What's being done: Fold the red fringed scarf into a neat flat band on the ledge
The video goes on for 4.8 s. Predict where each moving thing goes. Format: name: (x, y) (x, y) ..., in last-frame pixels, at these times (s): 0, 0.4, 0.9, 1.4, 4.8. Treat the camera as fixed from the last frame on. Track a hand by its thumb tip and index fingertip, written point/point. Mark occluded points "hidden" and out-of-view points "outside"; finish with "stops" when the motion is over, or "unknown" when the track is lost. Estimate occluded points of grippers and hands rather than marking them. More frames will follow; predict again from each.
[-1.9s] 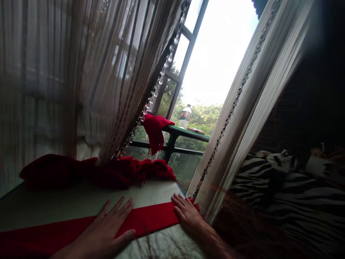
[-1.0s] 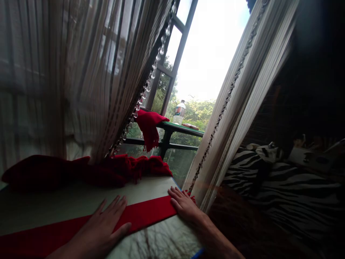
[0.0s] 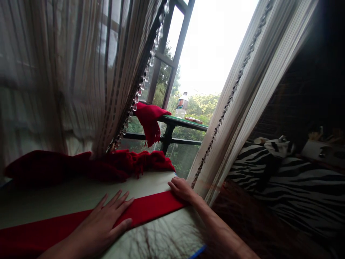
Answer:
red fringed scarf: (89, 219) (89, 219) (82, 224) (78, 227) (87, 229)
left hand: (129, 221)/(134, 200) (127, 222)/(134, 200) (130, 222)/(135, 200) (130, 223)/(135, 201) (135, 234)/(132, 201)
right hand: (168, 185)/(170, 183) (164, 182)/(165, 182) (152, 211)/(149, 194) (171, 199)/(166, 188) (147, 211)/(144, 197)

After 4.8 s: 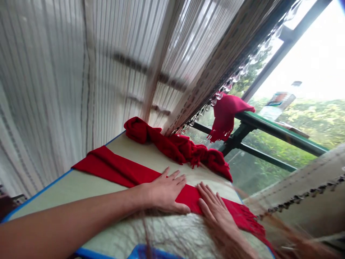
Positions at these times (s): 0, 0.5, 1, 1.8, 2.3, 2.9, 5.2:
red fringed scarf: (154, 181) (155, 182) (155, 182) (152, 180) (146, 177) (155, 178) (171, 186)
left hand: (192, 214)/(188, 182) (192, 213)/(188, 183) (193, 213)/(188, 180) (193, 207)/(192, 182) (189, 202)/(188, 181) (189, 200)/(189, 180) (233, 214)/(228, 196)
right hand: (199, 200)/(196, 185) (235, 205)/(230, 191) (193, 198)/(190, 182) (216, 202)/(213, 185) (225, 205)/(221, 192) (267, 234)/(261, 242) unknown

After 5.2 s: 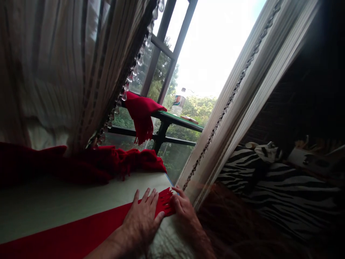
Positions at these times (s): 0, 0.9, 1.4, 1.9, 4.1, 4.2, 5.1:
red fringed scarf: (86, 232) (85, 237) (83, 240) hidden (75, 244) stops

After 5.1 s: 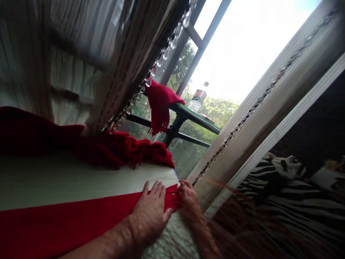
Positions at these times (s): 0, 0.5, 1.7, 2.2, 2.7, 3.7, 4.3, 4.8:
right hand: (184, 184)/(176, 194) (184, 185)/(177, 193) (184, 184)/(176, 188) (180, 185)/(174, 188) (180, 184)/(174, 186) (181, 184)/(174, 187) (176, 188)/(167, 194) (175, 188)/(166, 192)

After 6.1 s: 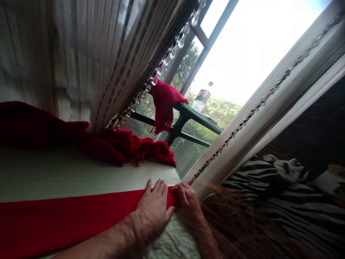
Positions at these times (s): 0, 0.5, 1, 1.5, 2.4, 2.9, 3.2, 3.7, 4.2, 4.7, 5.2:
red fringed scarf: (86, 216) (86, 216) (86, 216) (86, 216) (87, 216) (89, 214) (91, 212) (94, 212) (96, 209) (93, 209) (44, 213)
left hand: (175, 206)/(168, 186) (175, 206)/(169, 186) (175, 206)/(168, 186) (176, 207)/(169, 186) (175, 206)/(169, 186) (175, 207)/(168, 186) (175, 207)/(168, 186) (174, 207)/(168, 186) (174, 206)/(168, 186) (175, 217)/(169, 185) (145, 194)/(146, 179)
right hand: (178, 186)/(170, 192) (178, 186)/(169, 193) (185, 182)/(178, 193) (182, 184)/(173, 191) (184, 184)/(176, 183) (190, 188)/(186, 183) (187, 188)/(186, 181) (189, 185)/(187, 179) (185, 185)/(183, 177) (179, 188)/(178, 180) (179, 189)/(177, 180)

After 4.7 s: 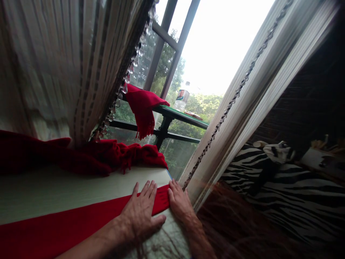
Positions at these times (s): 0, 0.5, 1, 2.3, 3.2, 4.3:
red fringed scarf: (78, 224) (24, 237) (23, 243) (42, 234) (60, 241) (89, 218)
left hand: (163, 218)/(157, 187) (126, 201)/(130, 185) (119, 214)/(124, 192) (111, 234)/(119, 197) outside/(16, 232) outside
right hand: (169, 189)/(168, 181) (168, 189)/(167, 181) (135, 207)/(135, 188) (149, 202)/(148, 187) (131, 213)/(129, 194) (146, 207)/(144, 189)

